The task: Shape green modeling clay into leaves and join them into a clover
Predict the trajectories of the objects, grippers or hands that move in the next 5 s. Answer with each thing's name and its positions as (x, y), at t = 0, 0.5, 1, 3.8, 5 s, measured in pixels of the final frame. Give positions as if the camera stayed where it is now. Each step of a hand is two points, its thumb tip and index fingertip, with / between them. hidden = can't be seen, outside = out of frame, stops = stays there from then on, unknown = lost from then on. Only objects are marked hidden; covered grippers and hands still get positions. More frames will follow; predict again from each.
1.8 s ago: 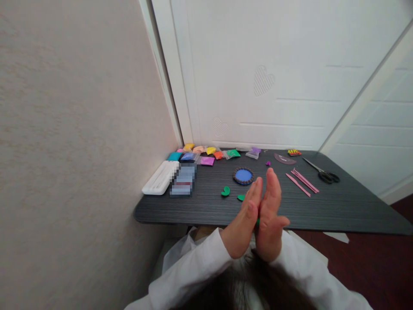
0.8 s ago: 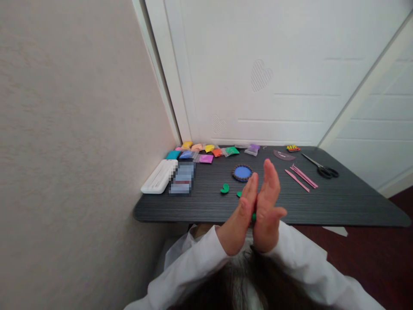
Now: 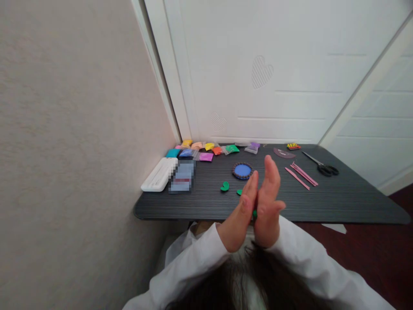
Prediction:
small piece of green modeling clay: (255, 214) (260, 208) (253, 217) (256, 206) (245, 206)
right hand: (283, 202)/(273, 158) (287, 199)/(276, 158) (281, 203)/(273, 159) (290, 194)/(276, 156) (264, 187)/(260, 158)

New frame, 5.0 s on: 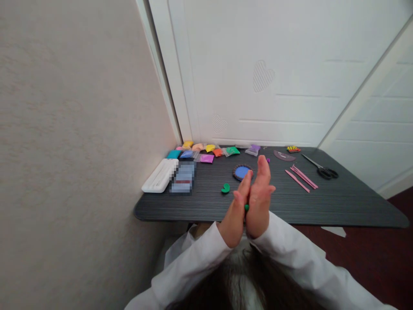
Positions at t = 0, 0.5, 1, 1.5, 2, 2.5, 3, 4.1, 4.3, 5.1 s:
small piece of green modeling clay: (247, 208) (231, 208) (231, 207) (255, 196) (261, 208) (262, 208) (261, 208) (259, 207) (259, 207) (256, 211)
right hand: (265, 189)/(261, 160) (262, 178)/(259, 165) (235, 213)/(235, 213) (261, 206)/(263, 195) (265, 221)/(266, 203) (265, 218)/(264, 206) (263, 217)/(264, 209) (264, 218)/(263, 207) (264, 218)/(263, 207) (262, 221)/(260, 210)

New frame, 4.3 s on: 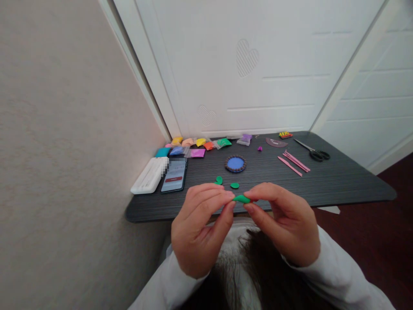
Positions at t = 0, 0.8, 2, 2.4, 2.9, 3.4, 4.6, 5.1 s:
small piece of green modeling clay: (242, 199) (239, 203) (236, 203) (231, 201) (230, 200) (225, 198) (238, 194) (240, 196)
right hand: (248, 210)/(245, 198) (246, 213)/(242, 202) (248, 212)/(242, 203) (248, 217)/(235, 201) (253, 213)/(242, 195) (251, 213)/(240, 203) (245, 198)/(241, 193) (245, 203)/(240, 196)

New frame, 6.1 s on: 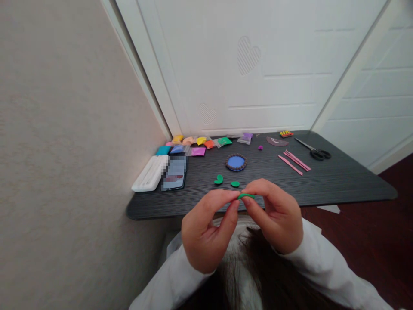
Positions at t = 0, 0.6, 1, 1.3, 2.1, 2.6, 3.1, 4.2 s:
small piece of green modeling clay: (246, 196) (248, 198) (248, 198) (245, 195) (241, 197) (240, 195) (236, 194) (238, 200)
left hand: (232, 209)/(238, 196) (232, 208)/(234, 194) (233, 209)/(233, 194) (233, 208)/(234, 192) (231, 206)/(231, 192) (232, 207)/(222, 187) (230, 194)/(226, 181) (236, 200)/(228, 180)
right hand: (245, 203)/(241, 196) (245, 204)/(241, 199) (244, 204)/(241, 198) (244, 202)/(238, 193) (245, 205)/(239, 193) (244, 205)/(243, 196) (242, 201)/(238, 188) (244, 207)/(233, 195)

